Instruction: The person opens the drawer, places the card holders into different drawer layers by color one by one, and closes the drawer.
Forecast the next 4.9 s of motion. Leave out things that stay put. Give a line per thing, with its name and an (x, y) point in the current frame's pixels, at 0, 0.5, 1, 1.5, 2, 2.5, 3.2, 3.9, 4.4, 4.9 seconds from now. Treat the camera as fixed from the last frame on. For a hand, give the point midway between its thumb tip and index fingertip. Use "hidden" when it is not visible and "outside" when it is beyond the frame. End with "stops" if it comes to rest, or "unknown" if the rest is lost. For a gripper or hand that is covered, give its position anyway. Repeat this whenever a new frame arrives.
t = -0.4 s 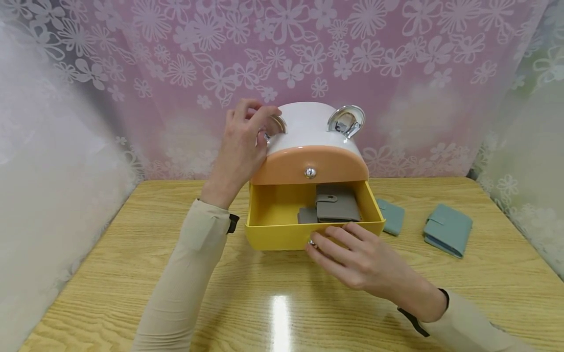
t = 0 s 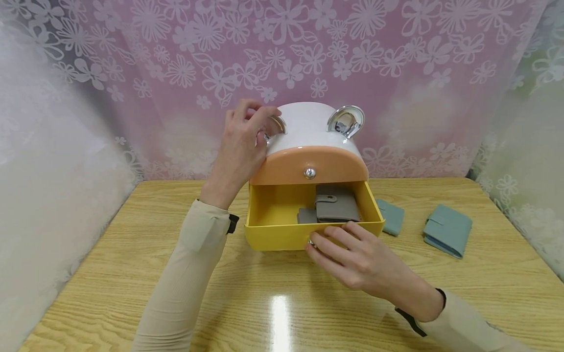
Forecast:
yellow drawer: (312, 225) (311, 222) (312, 219) (311, 216) (311, 214) (311, 211) (310, 208) (310, 205) (309, 202) (309, 199)
right hand: (318, 249) (317, 245) (318, 241) (318, 235) (317, 232) (317, 228) (315, 222) (313, 218) (312, 214) (312, 212)

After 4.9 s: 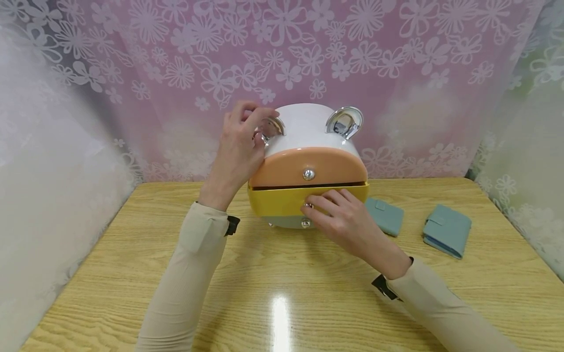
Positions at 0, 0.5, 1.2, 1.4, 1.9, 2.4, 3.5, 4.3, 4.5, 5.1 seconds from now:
right hand: (311, 213) (311, 211) (311, 208) (310, 208) (310, 211) (312, 216) (310, 229) stops

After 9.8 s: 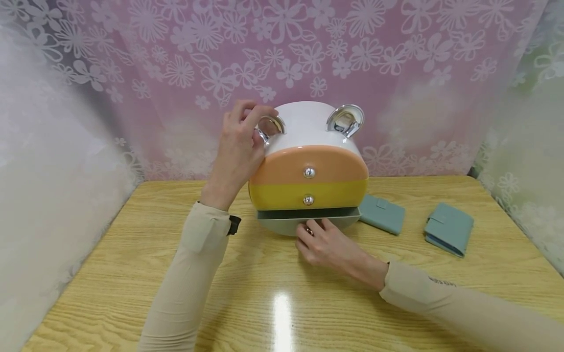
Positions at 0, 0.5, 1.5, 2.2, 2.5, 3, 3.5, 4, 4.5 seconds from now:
right hand: (311, 233) (311, 235) (310, 241) (311, 245) (310, 248) (310, 251) (310, 253) (309, 259) (309, 260)

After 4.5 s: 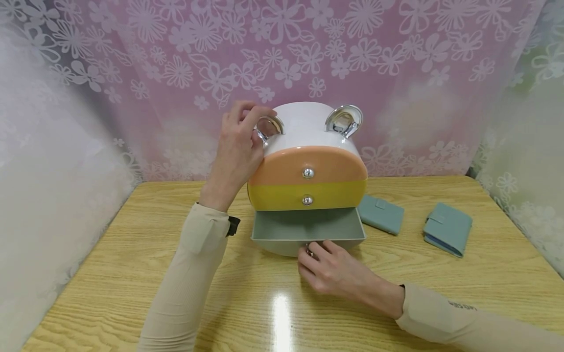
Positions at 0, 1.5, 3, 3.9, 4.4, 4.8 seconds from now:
right hand: (309, 260) (337, 235) (376, 213) (400, 209) (412, 212) (423, 222)

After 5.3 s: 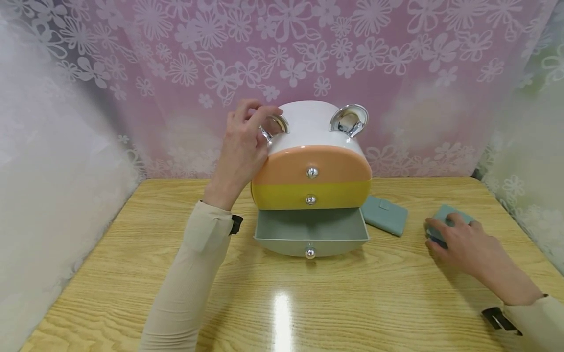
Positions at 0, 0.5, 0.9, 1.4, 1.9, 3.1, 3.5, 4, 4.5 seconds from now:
teal card holder: (451, 230) (453, 228) (454, 225) (448, 222) (449, 220) (431, 212) (424, 210) (418, 211) (415, 216)
right hand: (432, 234) (434, 231) (442, 230) (444, 229) (452, 225) (452, 218) (446, 218) (444, 222) (441, 229)

